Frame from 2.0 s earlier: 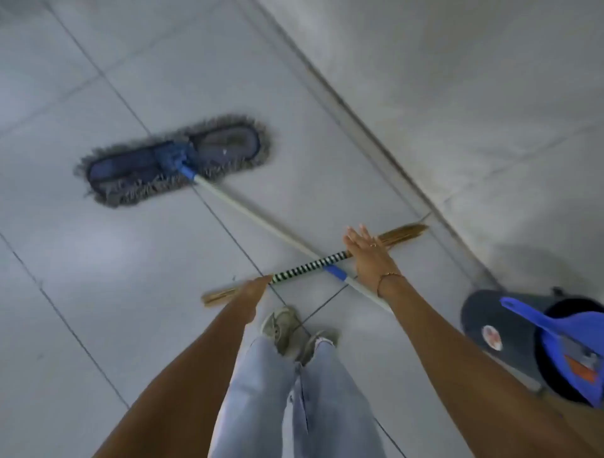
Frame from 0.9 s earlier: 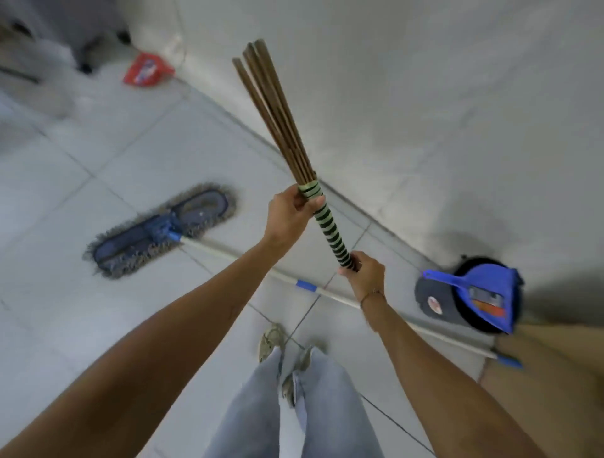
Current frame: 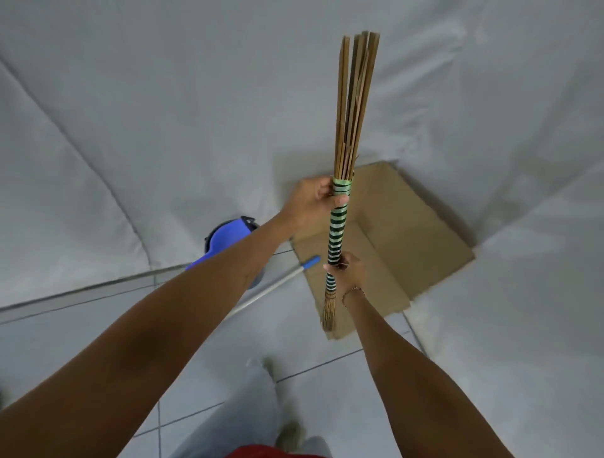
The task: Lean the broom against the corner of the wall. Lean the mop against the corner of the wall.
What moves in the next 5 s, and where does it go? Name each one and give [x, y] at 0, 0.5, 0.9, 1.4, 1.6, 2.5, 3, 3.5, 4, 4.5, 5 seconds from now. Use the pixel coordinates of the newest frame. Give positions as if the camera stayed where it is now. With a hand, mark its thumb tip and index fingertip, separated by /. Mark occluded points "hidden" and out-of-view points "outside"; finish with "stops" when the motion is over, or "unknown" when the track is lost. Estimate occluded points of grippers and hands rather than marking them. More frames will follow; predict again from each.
straw broom with green striped handle: [337, 229] [384, 184] [391, 163] [377, 182] [375, 185] [377, 176] stops
left hand: [342, 203]/[342, 194] [403, 141]/[400, 137] [417, 118]/[410, 119] [394, 152]/[391, 147] [390, 156]/[387, 151] [379, 163]/[373, 159] [364, 192]/[363, 188] [321, 280]/[313, 275] [289, 366]/[278, 349] [144, 435]/[145, 410] [66, 441]/[71, 422]
right hand: [322, 269]/[329, 262] [376, 206]/[380, 204] [390, 176]/[392, 176] [377, 187]/[378, 186] [377, 191]/[376, 189] [396, 170]/[390, 164] [391, 204]/[386, 195] [383, 284]/[375, 269] [348, 370]/[341, 352] [224, 404]/[230, 376] [174, 402]/[185, 378]

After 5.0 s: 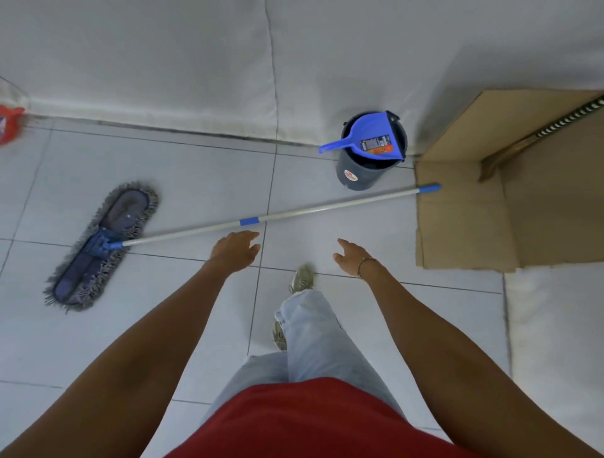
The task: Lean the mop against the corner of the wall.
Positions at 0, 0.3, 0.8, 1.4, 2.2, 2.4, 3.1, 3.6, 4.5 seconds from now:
blue flat mop with white pole: [249, 221] [249, 221] [249, 221] [250, 221] [269, 141] [271, 85] [408, 23] outside outside
left hand: [258, 244]/[256, 233] [252, 211]/[246, 206] [246, 217]/[248, 209] [239, 226]/[238, 223] [257, 161]/[258, 158] [259, 118]/[260, 110] [395, 73]/[381, 75] [566, 134]/[537, 131] outside
right hand: [335, 254]/[340, 240] [323, 223]/[324, 220] [300, 206]/[301, 209] [293, 207]/[291, 210] [338, 95]/[342, 97] [351, 1]/outside outside outside outside

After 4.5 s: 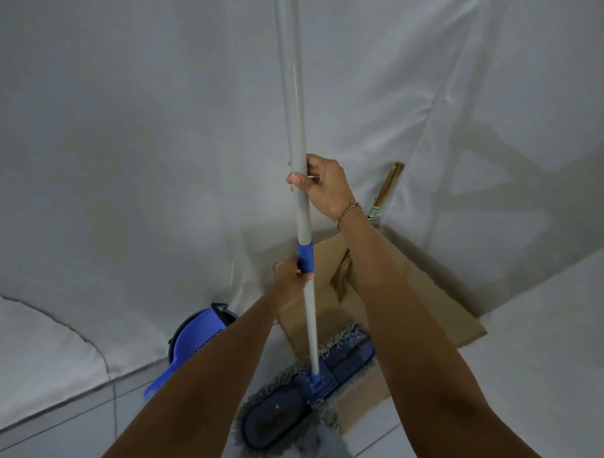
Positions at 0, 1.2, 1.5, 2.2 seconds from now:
blue flat mop with white pole: [306, 257] [330, 221] [329, 213] [329, 213]
left hand: [311, 274]/[308, 265] [326, 239]/[327, 234] [325, 230]/[323, 227] [330, 238]/[319, 225]
right hand: [291, 178]/[292, 169] [325, 173]/[326, 167] [325, 165]/[325, 160] [326, 170]/[325, 166]

